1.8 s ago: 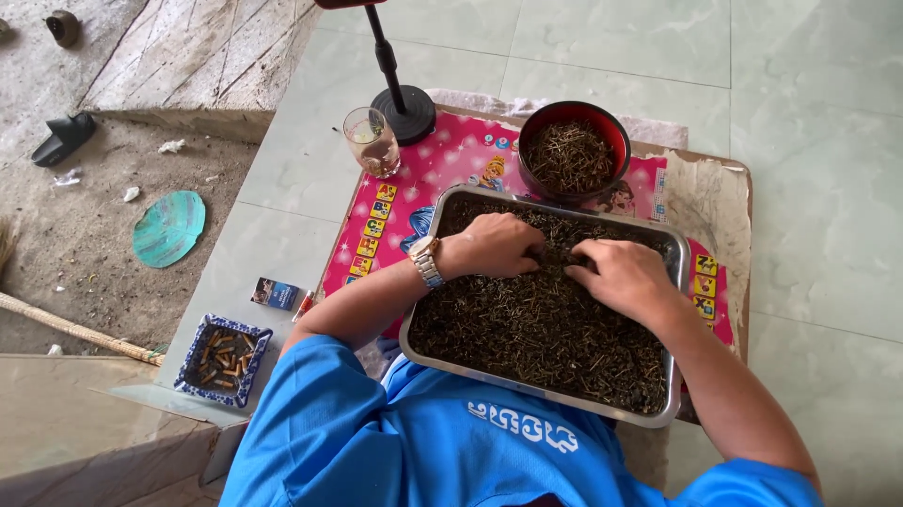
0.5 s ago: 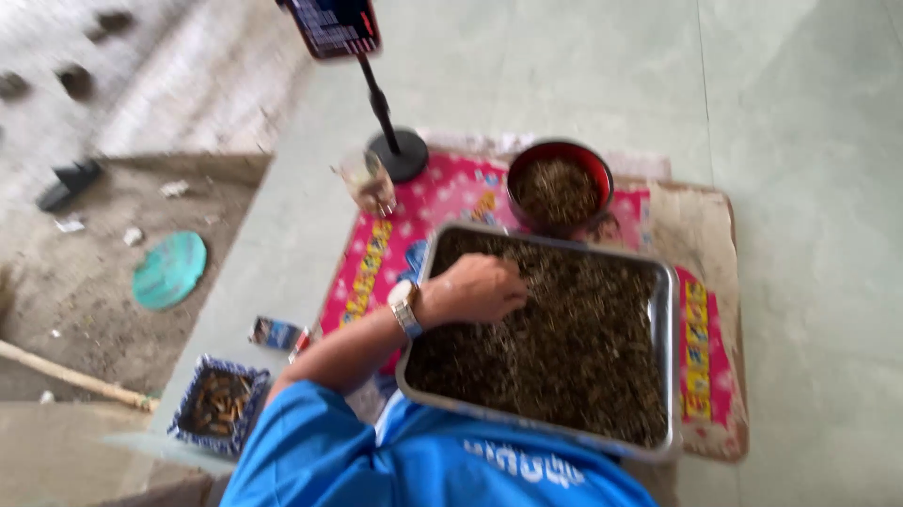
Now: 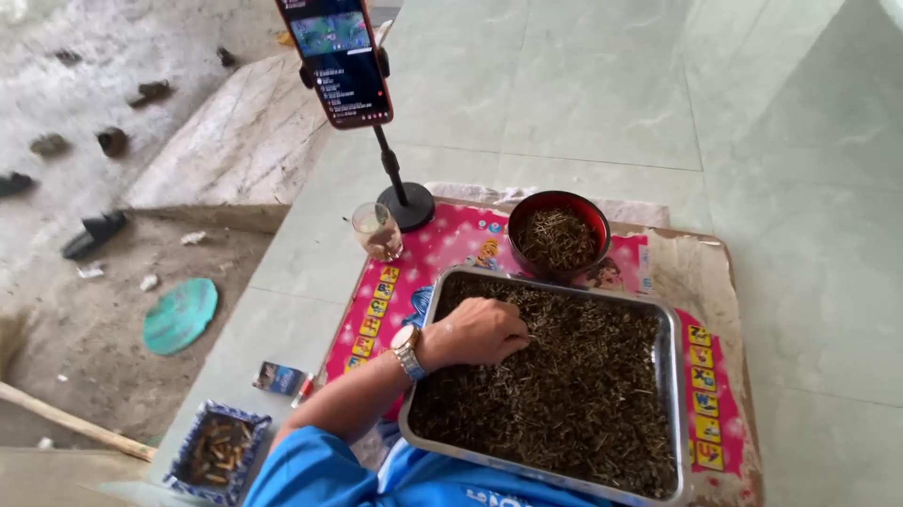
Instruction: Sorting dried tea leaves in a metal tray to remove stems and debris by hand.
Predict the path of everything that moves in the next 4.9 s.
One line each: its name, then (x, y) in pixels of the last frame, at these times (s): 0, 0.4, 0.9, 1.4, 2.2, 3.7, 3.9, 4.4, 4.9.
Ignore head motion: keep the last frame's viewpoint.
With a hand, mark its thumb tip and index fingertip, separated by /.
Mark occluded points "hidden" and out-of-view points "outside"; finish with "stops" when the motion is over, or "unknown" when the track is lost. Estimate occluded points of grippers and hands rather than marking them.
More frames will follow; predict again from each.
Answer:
left hand: (526, 338)/(520, 337) (526, 332)/(519, 337) (527, 310)/(526, 312) (530, 312)/(533, 316) (536, 296)/(534, 308) (508, 315)/(508, 307) (518, 318)/(512, 307) (504, 334)/(508, 326) (532, 330)/(532, 319)

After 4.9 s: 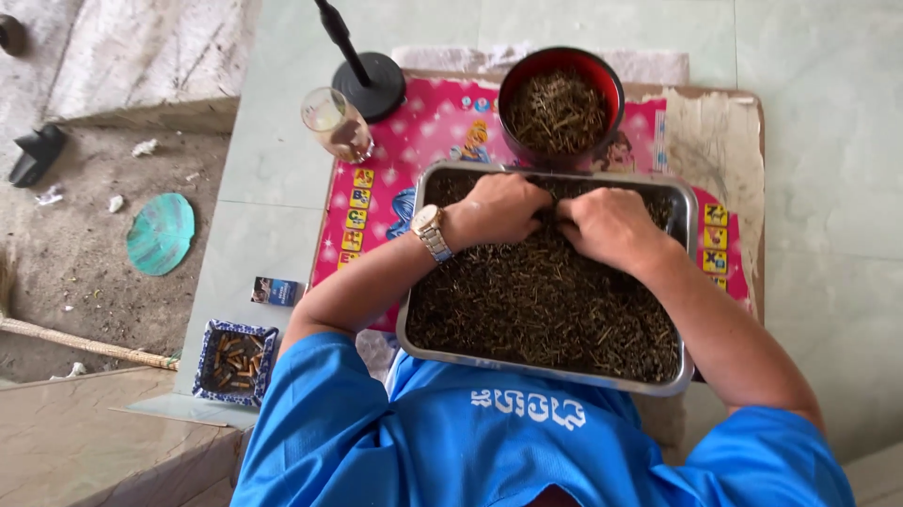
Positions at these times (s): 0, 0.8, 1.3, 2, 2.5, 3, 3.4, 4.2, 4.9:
pinch of tea stems: hidden (539, 210) (573, 118) hidden hidden hidden hidden hidden hidden
pinch of tea stems: hidden hidden hidden hidden (532, 215) (563, 126) hidden hidden hidden
left hand: (538, 225)/(537, 213) (534, 222)/(521, 221) (576, 129)/(566, 124) (525, 231)/(522, 226) (528, 220)/(525, 218) (557, 143)/(548, 143) (524, 223)/(523, 219) (530, 223)/(527, 215) (532, 226)/(528, 217)
right hand: (564, 233)/(562, 221) (554, 242)/(556, 232) (553, 245)/(552, 242) (561, 232)/(563, 226) (553, 236)/(553, 227) (549, 241)/(554, 240) (558, 229)/(565, 226) (581, 140)/(579, 139) (556, 238)/(554, 233)

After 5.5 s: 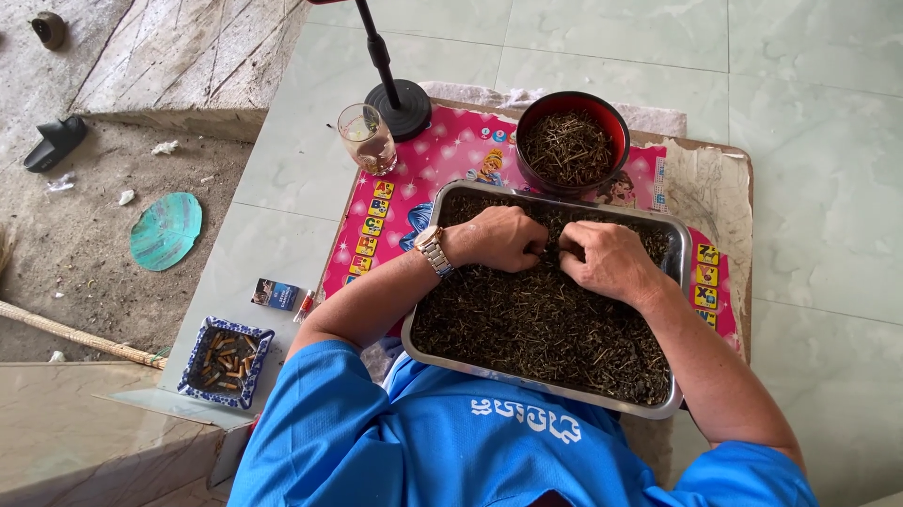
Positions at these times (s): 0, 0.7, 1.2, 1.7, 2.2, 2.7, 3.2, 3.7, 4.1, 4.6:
thin tea stem: hidden (551, 245) (555, 248) (578, 198) hidden hidden hidden hidden hidden hidden
pinch of tea stems: hidden hidden hidden hidden hidden (545, 235) (588, 157) hidden hidden hidden
left hand: (536, 258)/(536, 253) (536, 248)/(540, 242) (532, 252)/(531, 245) (534, 248)/(531, 240) (532, 250)/(533, 244) (544, 241)/(541, 237) (582, 166)/(585, 159) (541, 246)/(543, 238) (538, 257)/(537, 249) (537, 256)/(534, 249)
right hand: (560, 255)/(562, 251) (558, 248)/(552, 244) (558, 246)/(555, 242) (583, 189)/(581, 194) (569, 248)/(568, 235) (561, 260)/(562, 254) (560, 263)/(563, 267) (558, 261)/(561, 260) (560, 256)/(566, 253) (559, 257)/(565, 254)

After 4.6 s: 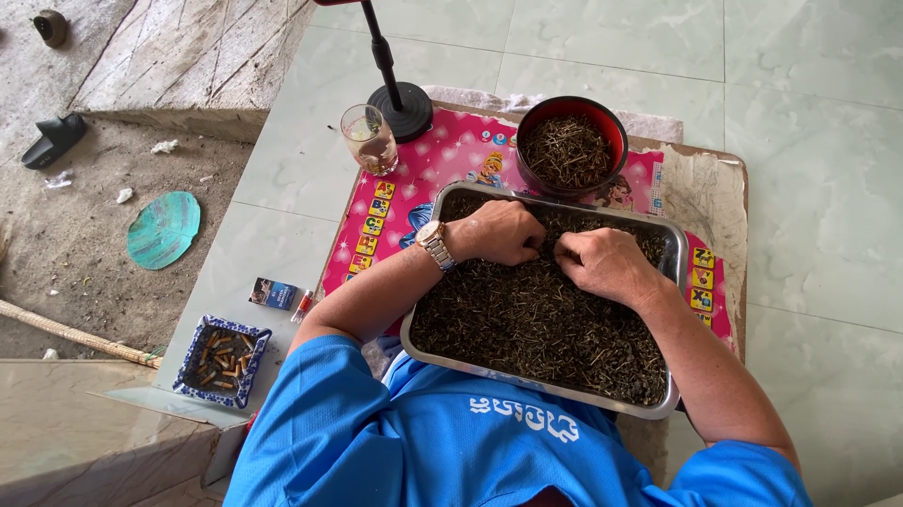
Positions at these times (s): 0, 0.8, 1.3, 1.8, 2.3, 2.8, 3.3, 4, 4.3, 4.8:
left hand: (536, 257)/(533, 251) (534, 252)/(528, 249) (543, 245)/(537, 242) (543, 241)/(530, 237) (543, 244)/(534, 238) (563, 200)/(557, 197) (547, 227)/(545, 225) (536, 252)/(537, 241) (535, 259)/(537, 245) (534, 249)/(535, 242)
right hand: (558, 258)/(564, 255) (560, 253)/(562, 247) (565, 231)/(566, 229) (561, 267)/(563, 275) outside/(642, 486) (558, 303)/(553, 292) (562, 262)/(561, 255) (557, 254)/(562, 252) stops

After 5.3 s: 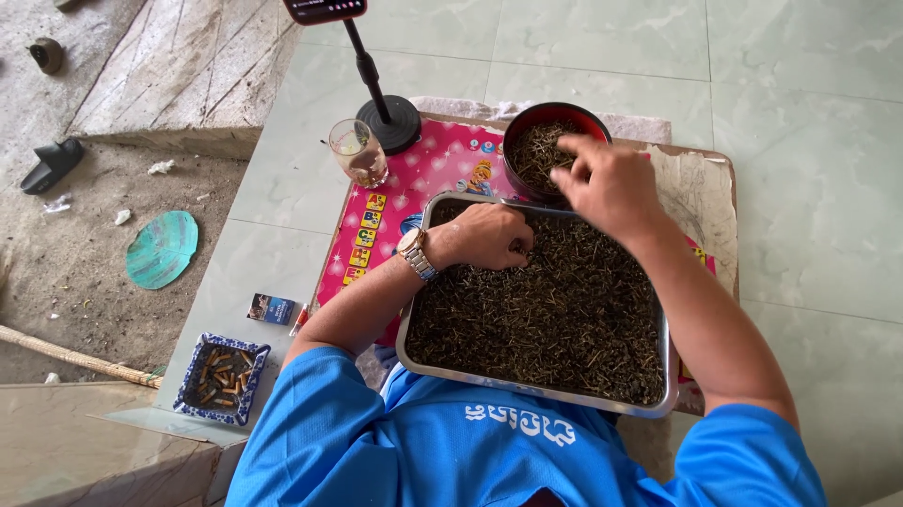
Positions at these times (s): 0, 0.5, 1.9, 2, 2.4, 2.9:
pinch of tea stems: hidden hidden (530, 238) (532, 238) (563, 152) hidden
left hand: (524, 263)/(525, 253) (525, 260)/(524, 252) (528, 249)/(522, 245) (529, 246)/(523, 245) (558, 164)/(553, 166) (524, 258)/(518, 252)
right hand: (556, 176)/(557, 155) (547, 270)/(547, 266) (550, 254)/(553, 252) (551, 244)/(557, 247) (569, 164)/(571, 155) (542, 269)/(545, 262)

